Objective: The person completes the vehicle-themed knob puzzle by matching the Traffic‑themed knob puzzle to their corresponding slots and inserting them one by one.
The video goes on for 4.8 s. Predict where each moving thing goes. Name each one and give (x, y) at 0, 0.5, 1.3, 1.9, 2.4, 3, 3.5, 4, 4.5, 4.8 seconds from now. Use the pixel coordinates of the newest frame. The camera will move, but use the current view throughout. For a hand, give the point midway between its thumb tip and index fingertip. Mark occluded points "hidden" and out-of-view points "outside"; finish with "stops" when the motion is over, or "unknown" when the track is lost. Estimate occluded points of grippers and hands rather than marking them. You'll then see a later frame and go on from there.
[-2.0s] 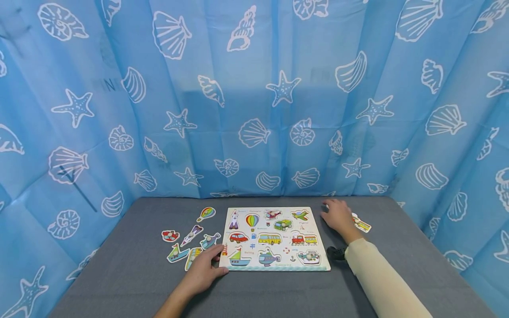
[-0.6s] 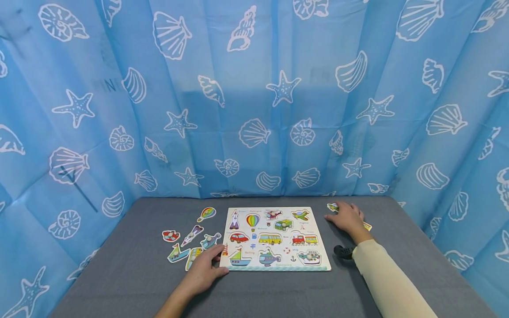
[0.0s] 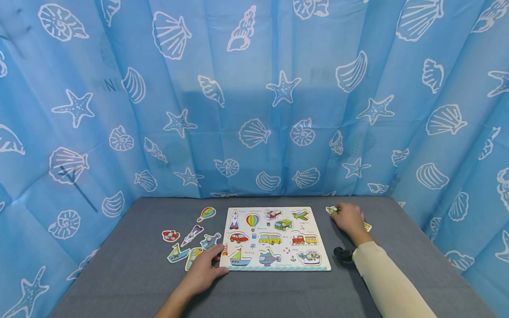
green and yellow airplane puzzle piece: (333, 210) (331, 213) (323, 214) (320, 214) (320, 213) (316, 213) (307, 213) (302, 214) stops
right hand: (339, 211) (338, 213) (329, 213) (326, 212) (326, 211) (322, 211) (314, 211) (307, 212) stops

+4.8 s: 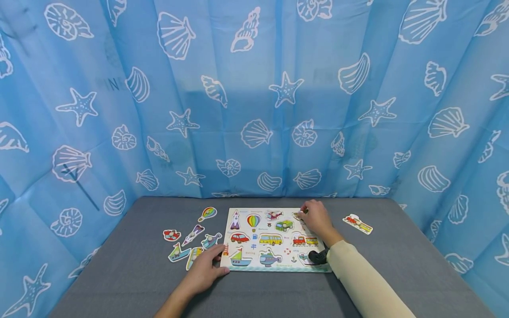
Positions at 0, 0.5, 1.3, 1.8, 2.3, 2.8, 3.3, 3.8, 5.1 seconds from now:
right hand: (305, 214) (305, 215) (305, 216) (303, 216) (310, 210) (328, 209) (347, 213) (361, 223) (358, 225)

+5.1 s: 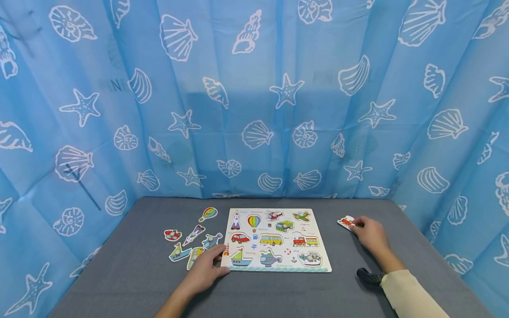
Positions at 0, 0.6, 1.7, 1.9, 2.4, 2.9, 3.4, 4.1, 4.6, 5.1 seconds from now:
red and yellow train puzzle piece: (351, 225) (342, 229) (322, 234) (318, 236) (314, 239) (308, 239) stops
right hand: (358, 226) (349, 230) (328, 235) (325, 236) (320, 238) (314, 239) (309, 240) (308, 241) (308, 238) (318, 234)

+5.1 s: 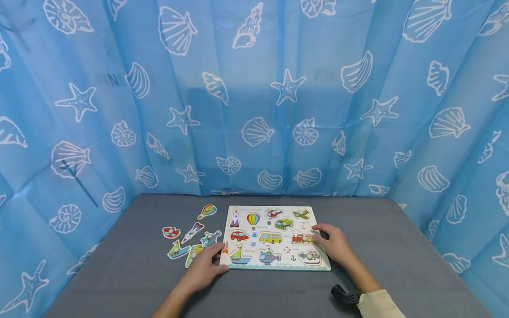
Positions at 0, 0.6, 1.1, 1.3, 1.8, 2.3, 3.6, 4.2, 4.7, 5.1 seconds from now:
rainbow hot-air balloon puzzle piece: (208, 211) (208, 211) (208, 211) (208, 211) (208, 211) (208, 210) (209, 214) (214, 208) (228, 211) (237, 214)
left hand: (233, 256) (230, 254) (220, 230) (214, 222) (208, 214) (210, 214) (211, 215) (217, 211) (232, 214) (242, 218)

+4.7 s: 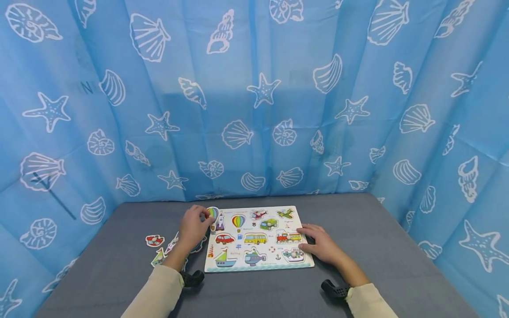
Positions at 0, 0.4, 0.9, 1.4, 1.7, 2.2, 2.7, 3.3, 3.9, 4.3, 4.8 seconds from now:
rainbow hot-air balloon puzzle piece: (212, 215) (221, 217) (227, 217) (233, 217) (234, 218) (237, 220) stops
left hand: (216, 217) (226, 221) (233, 220) (240, 220) (239, 213) (242, 218) (244, 220) (245, 222) (242, 225) (235, 228) (220, 229)

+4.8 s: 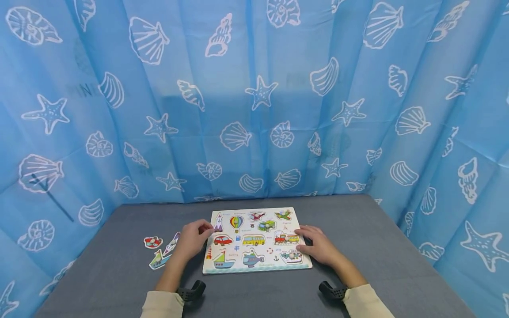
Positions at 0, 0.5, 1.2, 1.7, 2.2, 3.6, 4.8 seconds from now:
blue submarine puzzle piece: (193, 246) (193, 246) (193, 246) (194, 244) (194, 237) (219, 240) (238, 252)
left hand: (218, 230) (202, 232) (198, 245) (197, 244) (198, 236) (224, 239) (245, 249)

